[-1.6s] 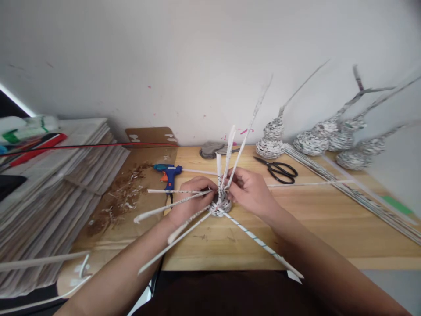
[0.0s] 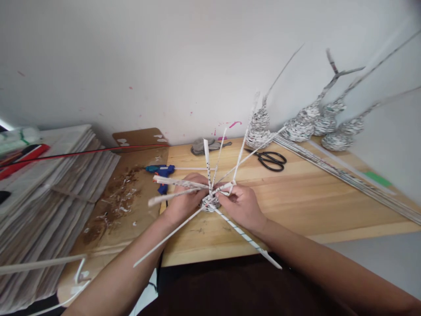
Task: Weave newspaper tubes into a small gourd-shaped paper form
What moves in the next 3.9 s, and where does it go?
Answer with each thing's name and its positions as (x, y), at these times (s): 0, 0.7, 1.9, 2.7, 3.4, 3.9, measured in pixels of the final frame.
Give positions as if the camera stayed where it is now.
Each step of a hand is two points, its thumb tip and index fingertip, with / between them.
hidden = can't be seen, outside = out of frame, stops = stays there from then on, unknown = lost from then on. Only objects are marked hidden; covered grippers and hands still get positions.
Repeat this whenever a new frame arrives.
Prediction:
right hand: (217, 194)/(212, 192) (216, 189)/(222, 189) (216, 191)/(214, 189) (220, 182)/(224, 193) (216, 203)/(205, 201) (226, 176)/(228, 175)

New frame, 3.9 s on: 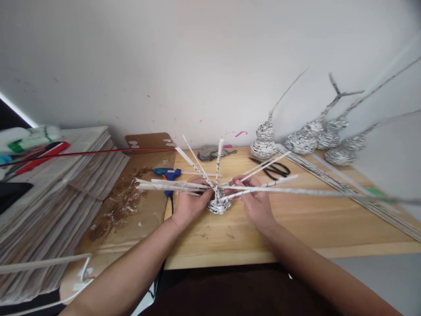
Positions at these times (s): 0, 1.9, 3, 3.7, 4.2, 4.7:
left hand: (213, 187)/(215, 188) (211, 189)/(214, 194) (212, 191)/(216, 195) (212, 191)/(215, 198) (213, 192)/(214, 196) (216, 195)/(219, 181)
right hand: (233, 182)/(234, 181) (219, 206)/(218, 192) (223, 201)/(219, 191) (224, 196)/(223, 189) (222, 195)/(222, 192) (228, 183)/(228, 191)

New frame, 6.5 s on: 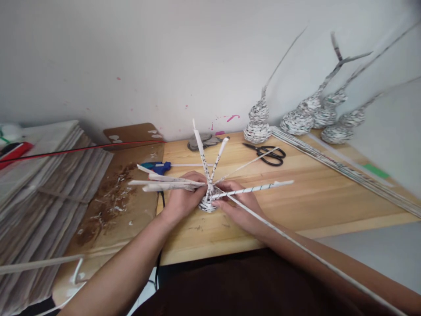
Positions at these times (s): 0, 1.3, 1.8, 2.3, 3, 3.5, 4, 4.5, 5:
left hand: (208, 184)/(211, 188) (204, 183)/(207, 186) (201, 183)/(204, 185) (203, 181)/(208, 176) (203, 182)/(206, 183) (200, 180)/(207, 181) (209, 183)/(212, 186) (212, 196)/(215, 198) (210, 194)/(213, 199)
right hand: (214, 203)/(214, 189) (219, 186)/(214, 188) (220, 177)/(222, 189) (211, 180)/(213, 182) (206, 188)/(210, 184) (211, 175)/(215, 176) (216, 171)/(219, 172) (215, 172)/(218, 175) (213, 174)/(217, 178)

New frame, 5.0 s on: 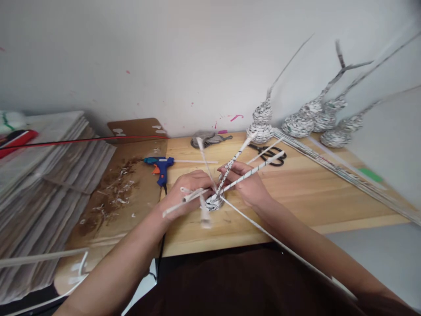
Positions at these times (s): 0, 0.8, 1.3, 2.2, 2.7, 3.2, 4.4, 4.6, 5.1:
unfinished woven newspaper gourd with spokes: (214, 200) (211, 202) (210, 190) (210, 184) (212, 186) (209, 186) (211, 190) stops
left hand: (213, 189)/(216, 194) (214, 188)/(213, 192) (206, 177)/(208, 182) (204, 175)/(208, 177) (206, 177)/(209, 180) (202, 174)/(205, 175) (204, 178)/(212, 176) (203, 177)/(211, 176) (205, 176)/(208, 173)
right hand: (218, 170)/(221, 174) (211, 184)/(208, 183) (217, 191)/(224, 189) (217, 174)/(211, 173) (211, 171)/(211, 173) (216, 178)/(211, 181) (216, 178)/(215, 170) (217, 172)/(220, 158) (210, 177)/(216, 181)

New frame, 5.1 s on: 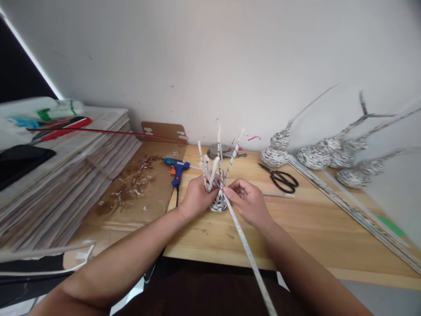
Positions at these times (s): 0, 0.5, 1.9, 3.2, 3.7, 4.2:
unfinished woven newspaper gourd with spokes: (219, 201) (217, 198) (215, 197) (212, 197) (212, 196) (220, 190)
right hand: (224, 189)/(228, 193) (225, 194)/(223, 191) (225, 195)/(222, 193) (221, 200)/(220, 201) (223, 198)/(222, 198) (228, 181)/(228, 187)

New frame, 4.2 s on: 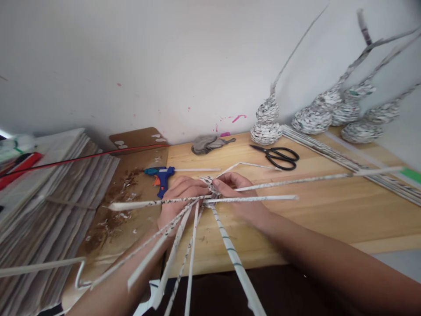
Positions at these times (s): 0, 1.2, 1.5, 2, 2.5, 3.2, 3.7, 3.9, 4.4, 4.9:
unfinished woven newspaper gourd with spokes: (207, 192) (210, 194) (210, 194) (210, 194) (208, 194) (208, 194) (207, 197) (207, 198) (209, 202) (210, 200)
left hand: (205, 197)/(210, 193) (212, 205)/(216, 197) (212, 205)/(217, 197) (209, 206)/(213, 198) (210, 206)/(216, 198) (208, 206)/(213, 199) (206, 197)/(210, 196) (203, 191)/(210, 190) (201, 188)/(206, 185) (204, 188)/(209, 189)
right hand: (213, 180)/(216, 185) (213, 186)/(216, 188) (215, 187)/(215, 190) (219, 185)/(219, 189) (219, 191)/(214, 191) (218, 193)/(216, 194) (220, 197)/(214, 201) (217, 200)/(210, 200) (224, 167)/(224, 182) (214, 189)/(213, 189)

